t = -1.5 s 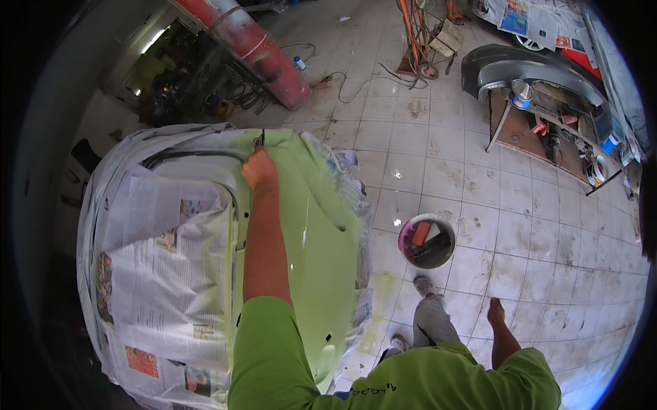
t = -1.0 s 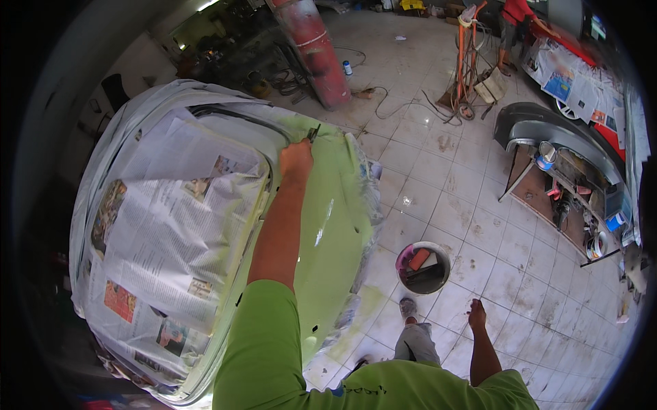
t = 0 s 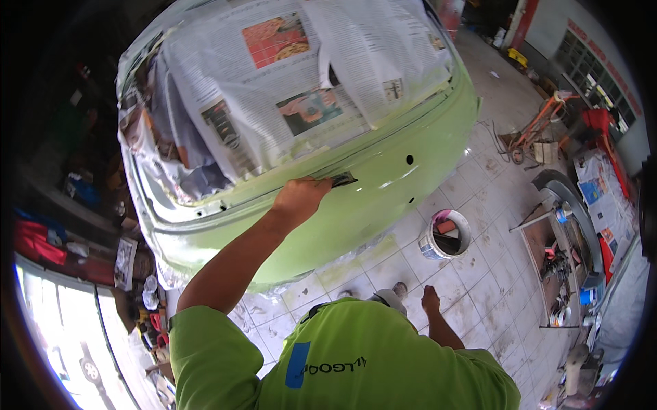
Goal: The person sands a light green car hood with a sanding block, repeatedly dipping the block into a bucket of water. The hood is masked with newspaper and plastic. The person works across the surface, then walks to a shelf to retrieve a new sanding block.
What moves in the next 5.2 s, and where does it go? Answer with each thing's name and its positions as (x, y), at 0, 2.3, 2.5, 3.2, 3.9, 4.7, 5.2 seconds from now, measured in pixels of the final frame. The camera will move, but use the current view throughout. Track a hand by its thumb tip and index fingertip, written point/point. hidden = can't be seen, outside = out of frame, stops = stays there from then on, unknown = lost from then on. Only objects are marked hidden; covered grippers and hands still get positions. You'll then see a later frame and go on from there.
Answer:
black sandpaper sheet: (343, 179) (426, 258) (455, 225) (311, 181) (331, 197) stops
left hand: (325, 191)/(329, 184) (428, 143)/(408, 115) (429, 156)/(413, 128) (373, 196)/(360, 181) (172, 231)/(161, 248) (173, 232)/(156, 245) (186, 223)/(164, 230)
right hand: (426, 286)/(425, 286) (424, 252)/(421, 253) (450, 218)/(443, 219) (321, 182)/(314, 179) (334, 198)/(308, 202) (338, 202)/(315, 199) (340, 199)/(316, 198)

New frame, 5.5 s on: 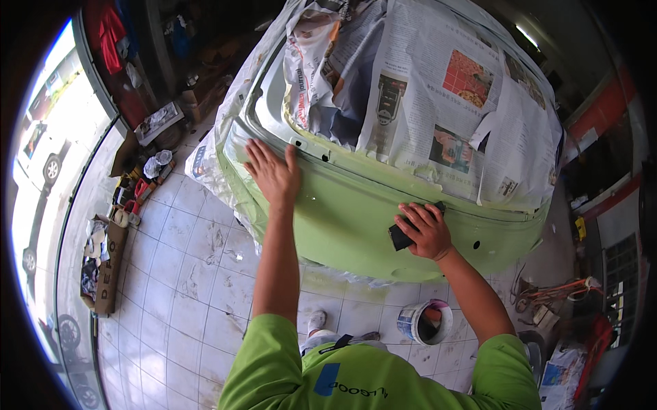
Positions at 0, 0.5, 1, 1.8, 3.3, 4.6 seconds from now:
black sandpaper sheet: (411, 230) (443, 271) (425, 387) (446, 363) (428, 325) (398, 325)
orange-brown sanding block: (432, 315) (432, 315) (432, 315) (432, 315) (432, 315) (418, 320)
left hand: (289, 146)/(254, 141) (360, 233)/(362, 200) (451, 262)/(470, 229) (488, 260)/(500, 234) (424, 331)/(434, 317) (404, 322)/(397, 316)
right hand: (408, 234)/(396, 217) (440, 277)/(448, 259) (423, 388)/(425, 386) (457, 358)/(457, 358) (433, 323)/(424, 324) (420, 313)/(415, 314)

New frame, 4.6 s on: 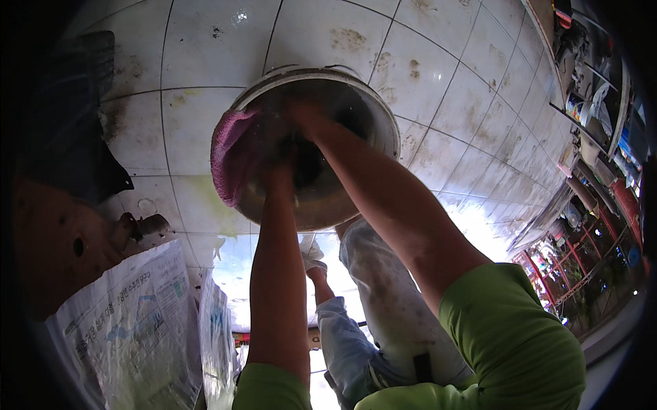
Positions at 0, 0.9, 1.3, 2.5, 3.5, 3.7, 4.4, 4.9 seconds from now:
black sandpaper sheet: (298, 162) (294, 209) (317, 182) (243, 400) hidden hidden hidden hidden
orange-brown sanding block: (296, 111) (308, 207) (323, 190) outside hidden hidden hidden hidden
left hand: (294, 147)/(276, 151) (305, 220)/(298, 195) (322, 188)/(297, 163) outside outside stops
right hand: (272, 110)/(275, 109) (313, 201)/(306, 163) (338, 176)/(311, 161) (294, 386)/outside unknown

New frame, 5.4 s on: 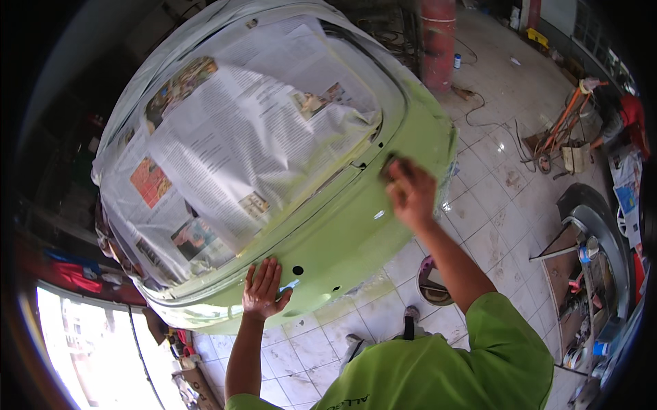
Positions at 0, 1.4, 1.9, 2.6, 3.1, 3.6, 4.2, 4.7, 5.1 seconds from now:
black sandpaper sheet: (390, 168) (259, 274) (243, 283) (341, 247) (439, 170) (383, 206) (378, 220) (325, 264) (381, 207)
orange-brown sanding block: (398, 172) (265, 276) (251, 287) (344, 254) (439, 180) (385, 215) (380, 228) (329, 271) (381, 215)
left hand: (289, 287)/(278, 264) (231, 312)/(221, 293) (231, 314)/(220, 291) (302, 277)/(304, 243) (326, 266)/(333, 231) (323, 272)/(329, 233) (327, 273)/(335, 231) (324, 273)/(330, 231) (323, 274)/(329, 229)
right hand: (390, 194)/(392, 170) (274, 282)/(263, 267) (258, 295)/(244, 282) (329, 260)/(353, 248) (423, 187)/(444, 177) (369, 228)/(388, 214) (364, 240)/(384, 229) (319, 273)/(336, 264) (367, 227)/(388, 216)

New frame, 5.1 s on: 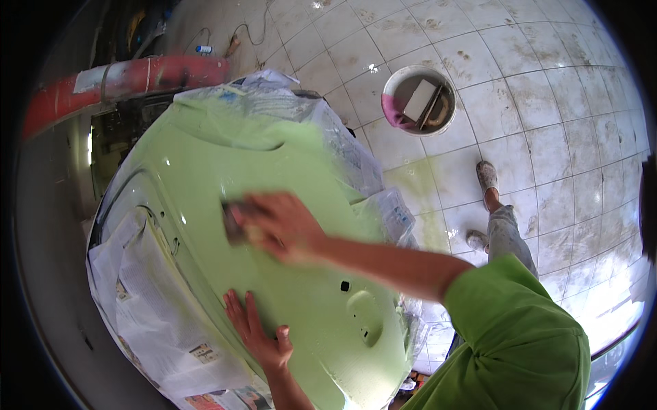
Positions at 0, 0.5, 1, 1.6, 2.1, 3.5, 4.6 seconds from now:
black sandpaper sheet: (230, 222) (216, 165) (253, 146) (284, 179) (275, 147) (296, 324) (335, 238)
orange-brown sanding block: (243, 222) (228, 165) (266, 146) (296, 181) (287, 147) (291, 310) (339, 246)
right hand: (262, 238)/(243, 214) (243, 198)/(228, 172) (280, 181)/(269, 154) (310, 216)/(299, 190) (299, 179)/(289, 151) (307, 294)/(298, 319) (348, 161)/(337, 159)

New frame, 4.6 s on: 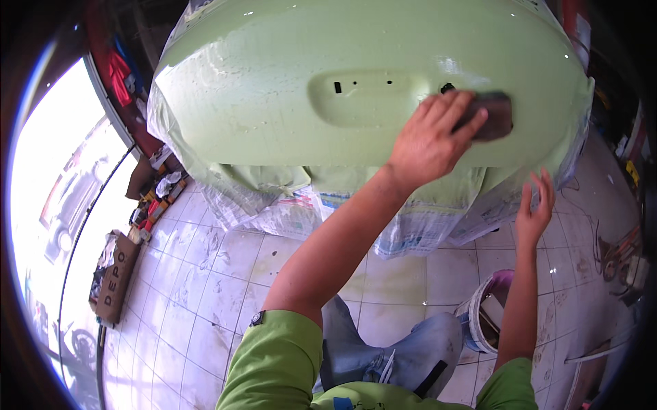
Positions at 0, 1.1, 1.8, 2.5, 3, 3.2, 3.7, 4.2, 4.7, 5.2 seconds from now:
black sandpaper sheet: (501, 115) (170, 108) (330, 71) (270, 122) (264, 84) (263, 37) (251, 26) (236, 54) (455, 316) (476, 312)
orange-brown sanding block: (485, 116) (172, 115) (304, 90) (241, 124) (231, 85) (229, 45) (219, 39) (228, 68) (462, 311) (479, 309)
left hand: (460, 142)/(477, 108) (194, 120)/(173, 123) (285, 123)/(264, 96) (227, 149)/(227, 123) (218, 113)/(220, 82) (213, 78)/(216, 42) (208, 64)/(202, 33) (244, 100)/(213, 73) (460, 305)/(467, 307) (481, 301)/(487, 297)
right hand: (521, 189)/(528, 177) (463, 310)/(476, 317) (474, 307)/(485, 315) (473, 309)/(486, 315) (470, 309)/(481, 315) (471, 309)/(483, 314) (467, 309)/(479, 314) (465, 306)/(471, 313) (451, 320)/(449, 319) (476, 319)/(482, 314)

